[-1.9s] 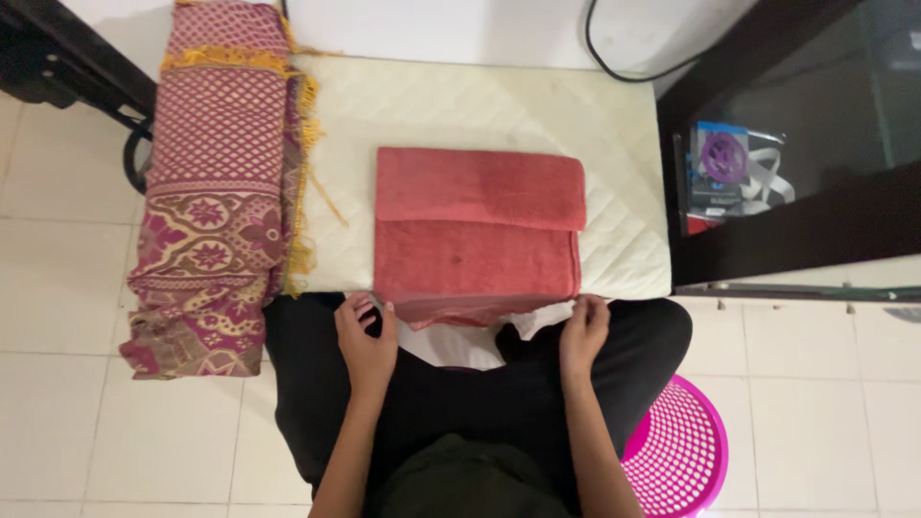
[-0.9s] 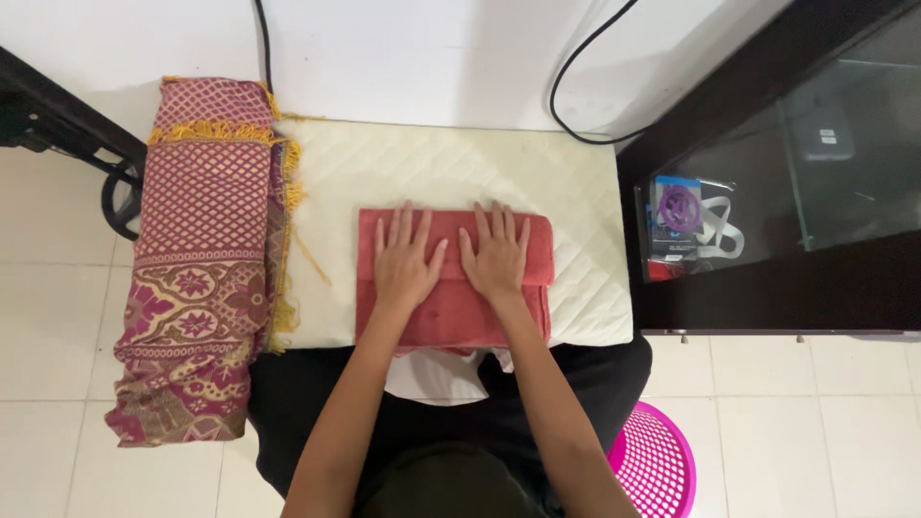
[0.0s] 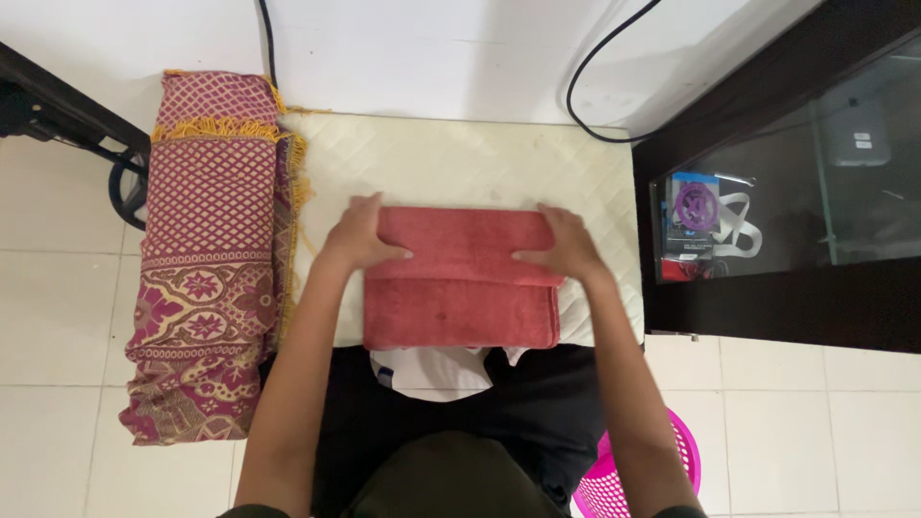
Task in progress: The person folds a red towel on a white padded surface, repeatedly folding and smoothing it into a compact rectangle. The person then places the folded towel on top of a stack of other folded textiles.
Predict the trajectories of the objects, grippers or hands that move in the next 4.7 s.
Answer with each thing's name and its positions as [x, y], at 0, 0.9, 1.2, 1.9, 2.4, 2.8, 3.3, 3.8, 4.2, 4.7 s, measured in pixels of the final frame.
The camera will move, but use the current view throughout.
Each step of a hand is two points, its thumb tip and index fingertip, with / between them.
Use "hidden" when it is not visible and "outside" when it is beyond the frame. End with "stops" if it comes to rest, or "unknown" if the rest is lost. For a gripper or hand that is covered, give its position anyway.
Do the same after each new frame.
red towel: [460, 279] [464, 276] [466, 283] [474, 324] [469, 287] [465, 288] [490, 366] [473, 237] [459, 228] [457, 229]
left hand: [409, 257]/[377, 191] [385, 245]/[385, 221] [386, 261]/[377, 242] [397, 330]/[387, 287] [397, 286]/[381, 275] [393, 276]/[391, 262] [345, 416]/[352, 362] [362, 207]/[360, 183] [379, 153]/[372, 140] [389, 148]/[387, 139]
right hand: [515, 260]/[539, 204] [543, 245]/[543, 222] [560, 264]/[564, 237] [556, 331]/[578, 291] [560, 259]/[559, 245] [547, 295]/[542, 246] [652, 408]/[649, 327] [602, 202]/[627, 133] [542, 161]/[556, 123] [529, 160]/[536, 130]

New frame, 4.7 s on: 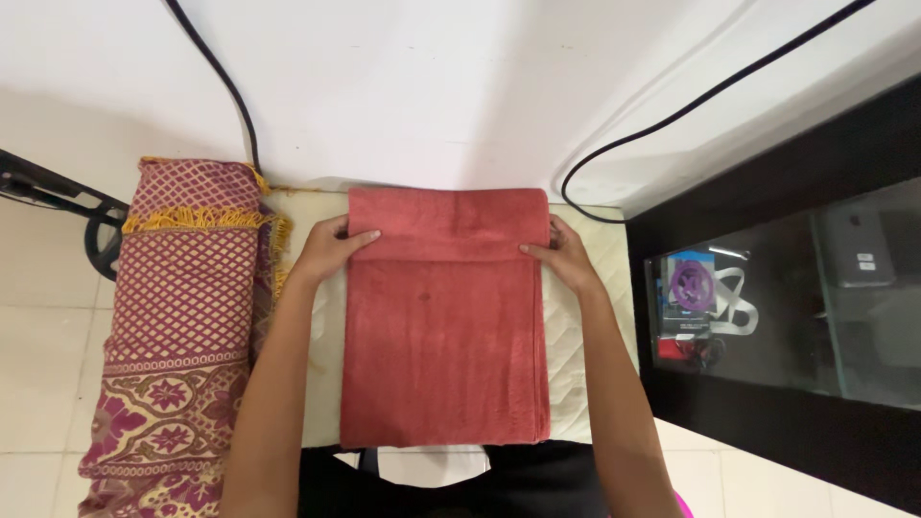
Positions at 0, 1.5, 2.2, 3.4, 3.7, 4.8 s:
red towel: [446, 309] [443, 384] [440, 375] stops
left hand: [377, 234]/[376, 222] [348, 352]/[360, 338] [422, 302]/[421, 273] [398, 314]/[388, 279] [370, 318]/[358, 279] [432, 315]/[423, 278]
right hand: [521, 247]/[528, 214] [540, 359]/[535, 342] [436, 295]/[445, 263] [461, 312]/[473, 276] [503, 310]/[523, 277] [452, 306]/[458, 273]

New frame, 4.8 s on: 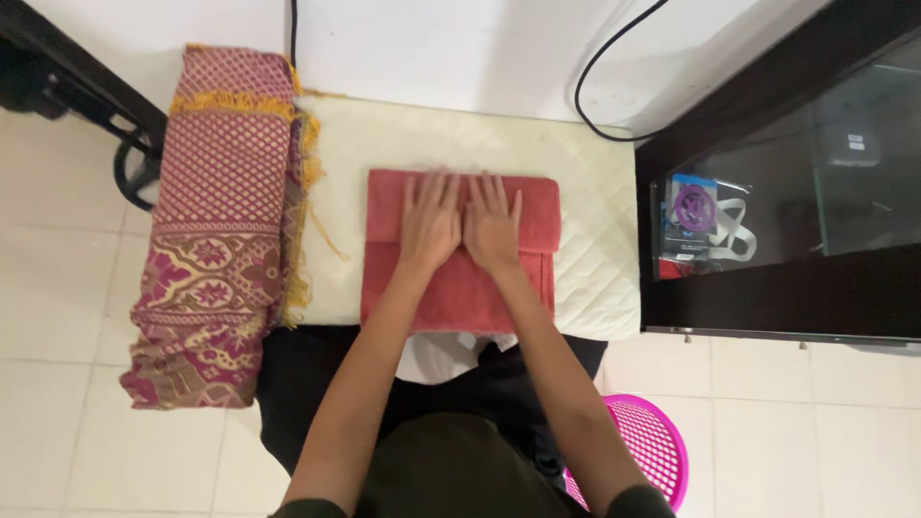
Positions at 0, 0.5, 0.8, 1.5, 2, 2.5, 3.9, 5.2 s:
red towel: [460, 253] [460, 253] [460, 253] [460, 253] [463, 257] [470, 278] [463, 250] [463, 250]
left hand: [454, 208]/[448, 171] [437, 224]/[417, 181] [412, 220]/[394, 184] [428, 223]/[409, 177] [403, 222]/[396, 186] [407, 241]/[403, 217] [474, 290]/[468, 274] [433, 302]/[422, 275]
right hand: [473, 205]/[480, 174] [516, 218]/[538, 188] [543, 227]/[560, 197] [488, 216]/[507, 177] [522, 215]/[517, 183] [542, 254]/[542, 231] [558, 307]/[559, 311] [557, 263]/[560, 267]

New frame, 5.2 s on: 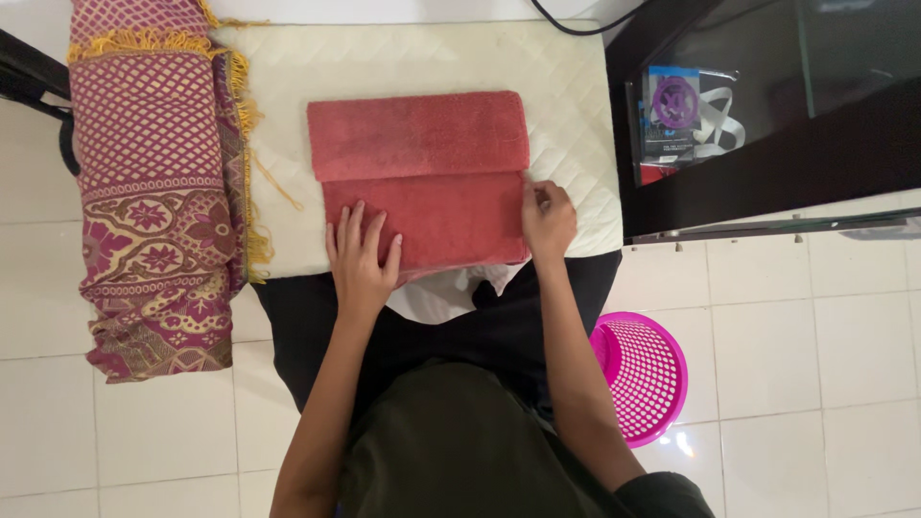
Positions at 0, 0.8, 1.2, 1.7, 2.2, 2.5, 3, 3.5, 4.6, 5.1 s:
red towel: [422, 181] [426, 182] [428, 193] [427, 189] [426, 188] [426, 187] [429, 187] [422, 191] [426, 198] [436, 227]
left hand: [396, 239]/[379, 212] [351, 260]/[337, 265] [354, 270]/[339, 271] [373, 220]/[361, 210] [383, 186]/[377, 103] [366, 178]/[328, 109] [347, 168]/[324, 109] [313, 143]/[294, 96] [348, 162]/[337, 127] [348, 243]/[350, 207]
right hand: [525, 183]/[529, 188] [523, 249]/[531, 249] [531, 252]/[532, 251] [502, 215]/[512, 196] [492, 179]/[481, 92] [519, 171]/[509, 111] [530, 165]/[515, 114] [498, 122]/[501, 88] [491, 148]/[490, 119] [515, 236]/[501, 200]

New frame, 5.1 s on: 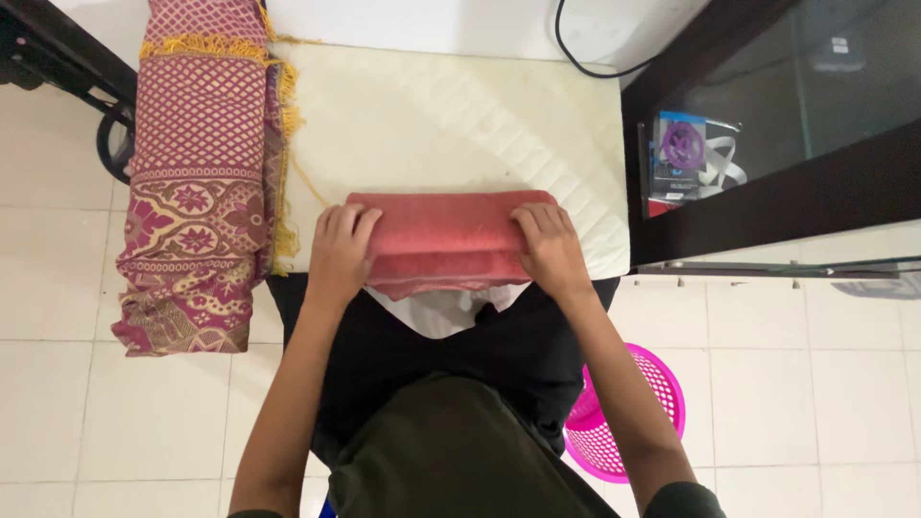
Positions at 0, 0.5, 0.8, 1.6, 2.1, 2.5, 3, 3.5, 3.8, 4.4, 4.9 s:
red towel: [450, 237] [450, 243] [450, 243] [450, 243] [450, 243] [450, 243] [450, 243] [450, 243] [447, 242] [453, 255] [490, 306]
left hand: [370, 243]/[377, 209] [395, 267]/[377, 232] [433, 219]/[430, 192] [385, 225]/[371, 193] [406, 240]/[398, 200] [377, 235]/[357, 199] [425, 237]/[425, 207] [409, 243]/[384, 203] [399, 243]/[324, 223] [398, 261]/[360, 252] [385, 310]/[339, 274]
right hand: [524, 250]/[514, 215] [497, 273]/[513, 237] [450, 219]/[454, 188] [509, 223]/[538, 194] [464, 237]/[482, 200] [516, 232]/[545, 201] [471, 231]/[479, 200] [497, 236]/[523, 201] [527, 236]/[554, 223] [530, 260]/[544, 235] [609, 315]/[626, 261]

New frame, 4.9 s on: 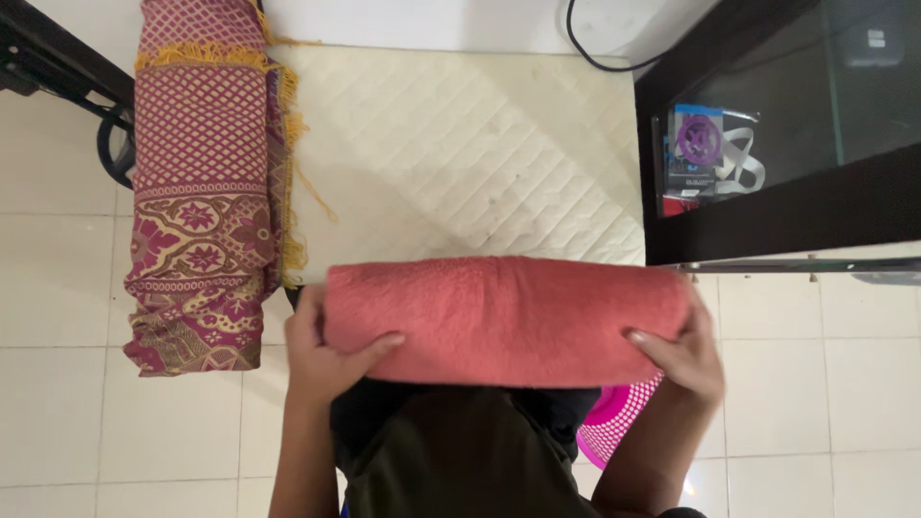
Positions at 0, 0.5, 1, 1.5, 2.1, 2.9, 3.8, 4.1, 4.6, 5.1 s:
red towel: [504, 322] [466, 149] [450, 150] [447, 171] [444, 158] [447, 175] [450, 206] [453, 229] [452, 223] [449, 215]
left hand: [397, 334]/[348, 297] [359, 107]/[309, 88] [380, 51]/[348, 41] [375, 67]/[334, 69] [421, 67]/[423, 34] [381, 80]/[345, 49] [364, 162]/[355, 116] [366, 217]/[365, 181] [390, 272]/[365, 252] [399, 301]/[382, 297]
right hand: [629, 333]/[647, 275] [619, 117]/[648, 59] [534, 58]/[544, 34] [534, 68]/[540, 67] [466, 66]/[467, 37] [515, 75]/[545, 50] [536, 152]/[549, 124] [544, 210]/[543, 178] [534, 272]/[546, 264] [517, 291]/[523, 293]

